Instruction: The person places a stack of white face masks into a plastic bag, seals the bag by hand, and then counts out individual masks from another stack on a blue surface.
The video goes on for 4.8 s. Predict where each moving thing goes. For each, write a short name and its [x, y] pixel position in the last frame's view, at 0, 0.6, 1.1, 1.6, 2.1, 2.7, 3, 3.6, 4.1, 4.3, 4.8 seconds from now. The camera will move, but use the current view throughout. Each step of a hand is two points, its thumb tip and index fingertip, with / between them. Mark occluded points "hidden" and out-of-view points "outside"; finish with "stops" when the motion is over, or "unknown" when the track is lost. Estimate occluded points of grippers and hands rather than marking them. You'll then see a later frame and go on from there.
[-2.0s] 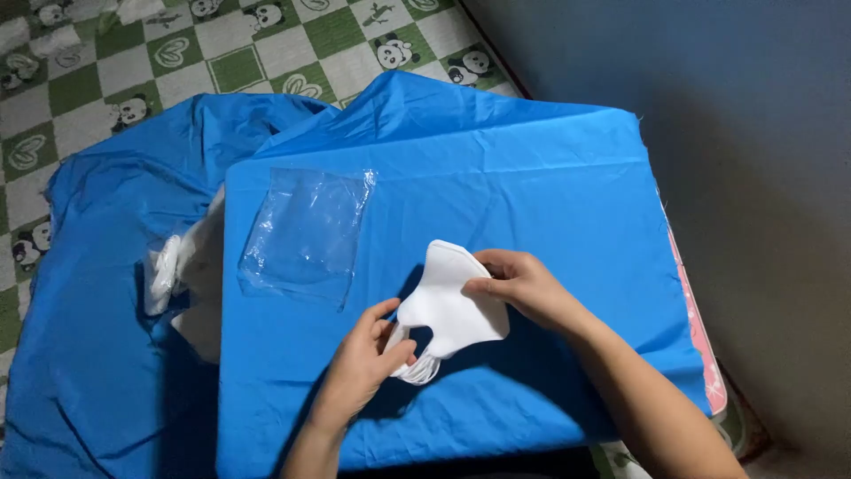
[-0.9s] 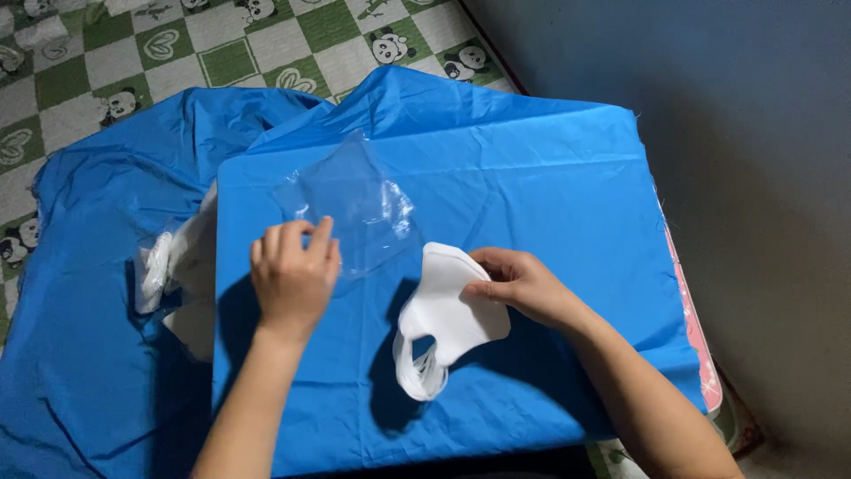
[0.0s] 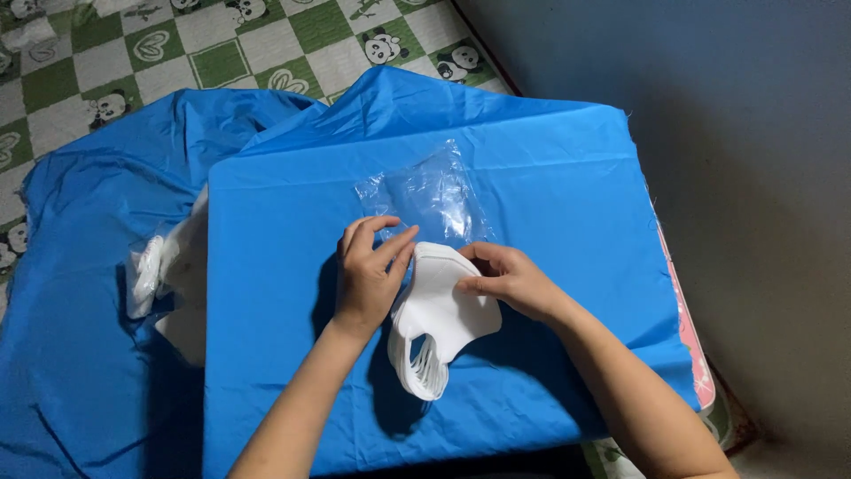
stack of white face masks: [440, 311] [441, 307] [439, 299] [436, 296] [423, 287] [421, 266] [430, 246] [423, 238] [419, 221] [415, 208] [403, 193]
clear plastic bag: [423, 202] [422, 201] [424, 195] [420, 197] [409, 200] [415, 201] [416, 203] [408, 204] [403, 202] [399, 201] [388, 201]
left hand: [410, 241]/[417, 229] [404, 243]/[413, 226] [415, 255]/[427, 238] [435, 273]/[424, 248] [430, 254]/[420, 264] [388, 256]/[396, 272] [389, 264]/[398, 252] [386, 261]/[390, 247] [378, 262]/[365, 224] [377, 269]/[362, 217] [380, 268]/[371, 210]
right hand: [451, 289]/[445, 271] [450, 281]/[438, 235] [453, 270]/[441, 248] [450, 268]/[440, 245] [462, 292]/[421, 249] [461, 257]/[412, 235] [467, 242]/[411, 235] [458, 236]/[395, 226] [438, 232]/[382, 214] [420, 228]/[375, 203] [408, 217]/[379, 183]

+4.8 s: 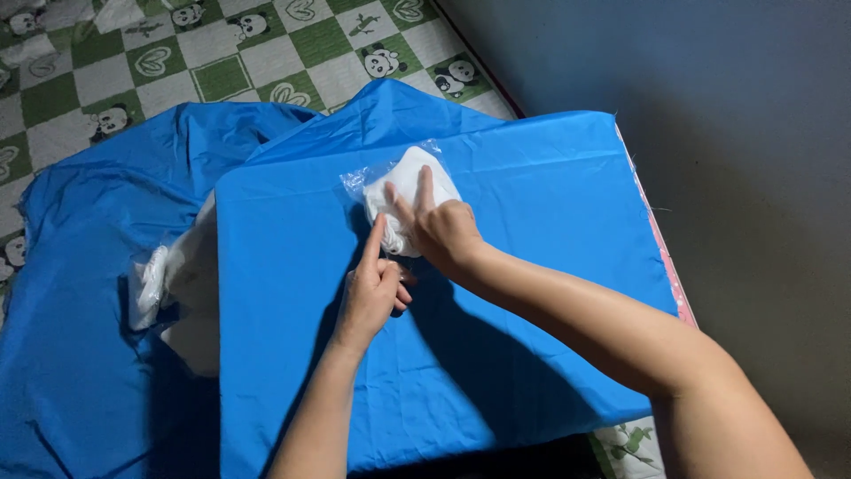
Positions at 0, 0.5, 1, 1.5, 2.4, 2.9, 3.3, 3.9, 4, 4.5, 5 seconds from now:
stack of white face masks: [410, 197] [413, 197] [426, 203] [426, 205] [428, 203] [440, 200] stops
clear plastic bag: [403, 201] [401, 205] [418, 210] [421, 211] [424, 209] [440, 201] stops
left hand: [392, 268]/[382, 212] [390, 274]/[376, 215] [394, 279]/[380, 225] [405, 261]/[397, 219] [425, 260]/[390, 223] [427, 274]/[394, 215] [426, 263]/[415, 203] [425, 230]/[428, 205] [418, 230]/[426, 205] [420, 232]/[425, 202] [411, 231]/[423, 207]
right hand: [414, 220]/[386, 188] [443, 232]/[411, 195] [456, 245]/[424, 211] [461, 251]/[438, 217] [462, 249]/[446, 213] [459, 285]/[441, 268] [461, 299]/[441, 281] [446, 247]/[437, 222] [446, 243]/[436, 224] [445, 243]/[439, 224] [437, 228]/[435, 213]

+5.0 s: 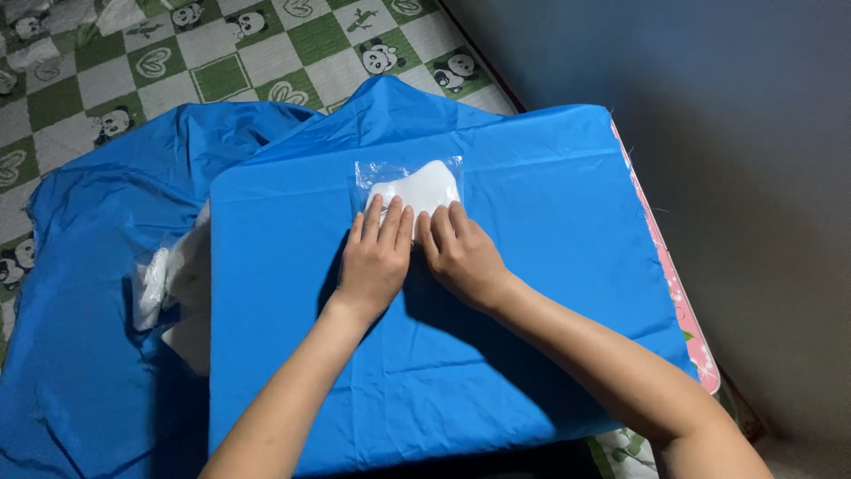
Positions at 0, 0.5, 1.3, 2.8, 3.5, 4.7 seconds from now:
stack of white face masks: [418, 194] [418, 194] [418, 194] [418, 194] [413, 218] [229, 272]
clear plastic bag: [411, 197] [411, 197] [411, 197] [406, 230] [407, 225] [231, 275]
left hand: [400, 233]/[411, 208] [407, 226]/[416, 203] [392, 254]/[377, 208] [396, 275]/[391, 264] [415, 294]/[391, 272] [225, 365]/[218, 338]
right hand: [426, 229]/[423, 214] [428, 230]/[423, 217] [407, 321]/[398, 292] [486, 308]/[458, 279] [474, 249]/[471, 248] [475, 240]/[470, 228]

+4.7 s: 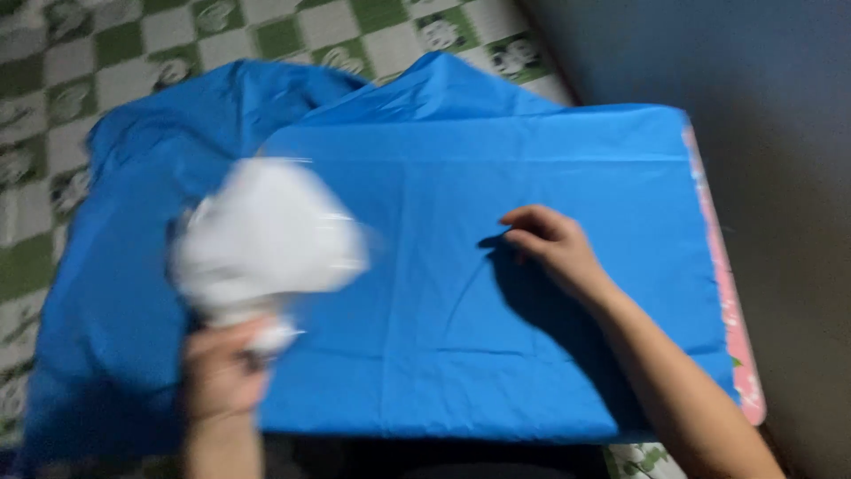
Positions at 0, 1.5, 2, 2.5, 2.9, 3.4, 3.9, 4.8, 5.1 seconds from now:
stack of white face masks: [269, 242] outside outside outside hidden hidden hidden hidden hidden
clear plastic bag: [269, 246] outside outside outside hidden hidden hidden hidden hidden
clear plastic bag: hidden hidden hidden [181, 305] [426, 257] [346, 131] [340, 203] [323, 204] [323, 204]
stack of white face masks: hidden hidden hidden [178, 292] [410, 270] [499, 231] [626, 194] [612, 186] [612, 186]
single white face mask: hidden hidden hidden hidden hidden hidden hidden [623, 177] [588, 191]
left hand: [254, 333]/[249, 307] [183, 351]/[191, 328] [158, 371]/[181, 332] [131, 353]/[136, 332] [391, 244]/[406, 233] [285, 131]/[310, 101] [326, 154]/[276, 126] [443, 221]/[445, 204] [446, 217]/[448, 196]
right hand: [508, 237]/[504, 224] [503, 247]/[484, 240] [505, 252]/[482, 242] [497, 249]/[482, 242] [491, 264]/[460, 211] [516, 240]/[515, 193] [659, 180]/[685, 154] [653, 180]/[658, 171] [630, 183]/[635, 170]

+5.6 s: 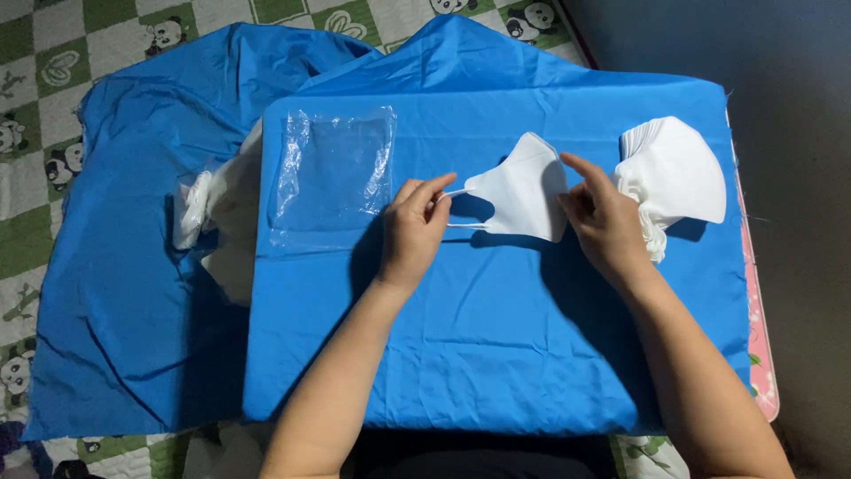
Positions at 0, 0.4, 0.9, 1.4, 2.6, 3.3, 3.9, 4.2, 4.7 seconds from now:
left hand: [445, 200]/[453, 173] [449, 205]/[461, 193] [456, 210]/[458, 187] [460, 208]/[457, 184] [467, 207]/[458, 163] [453, 210]/[461, 196] [462, 207]/[457, 183] stops
right hand: [562, 201]/[564, 156] [560, 204]/[546, 191] [677, 175]/[696, 139] [693, 192]/[713, 187] [575, 200]/[582, 156] [562, 209]/[551, 185] [680, 181]/[704, 147] [680, 196]/[737, 157] [680, 197]/[726, 161]

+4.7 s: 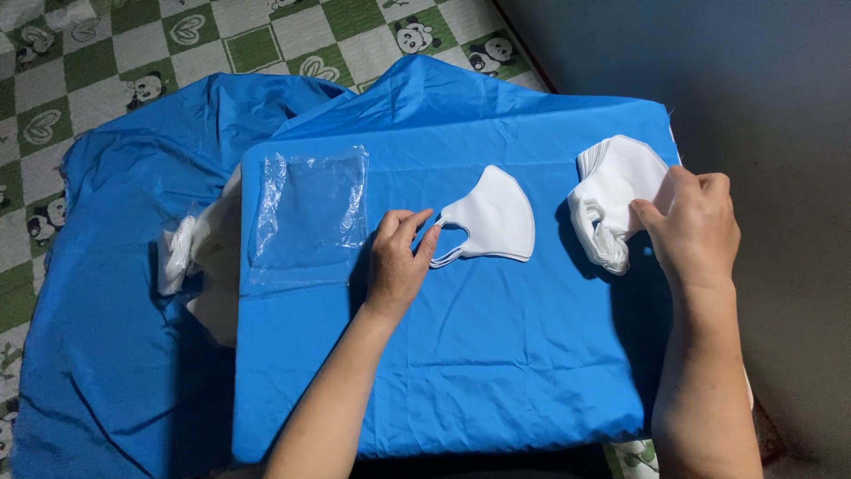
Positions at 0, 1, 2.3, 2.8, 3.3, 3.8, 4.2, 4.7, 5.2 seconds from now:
single white face mask: [630, 184] [498, 209] [490, 217] [490, 217] [490, 217] [490, 217] hidden hidden hidden
single white face mask: hidden hidden hidden hidden [629, 181] [497, 224] [496, 210] stops
left hand: [435, 228]/[430, 210] [434, 230]/[431, 200] [439, 234]/[430, 214] [437, 233]/[430, 211] [438, 231]/[429, 208] [473, 265]/[439, 193] [429, 230]/[428, 202] [429, 226]/[429, 202] [427, 231]/[429, 213]
right hand: [638, 206]/[675, 170] [546, 216]/[544, 179] [623, 187]/[632, 161] [637, 201]/[665, 183] [668, 182]/[675, 184] [547, 228]/[537, 213] [543, 214]/[542, 190] [535, 216]/[539, 182] [534, 218]/[535, 183]

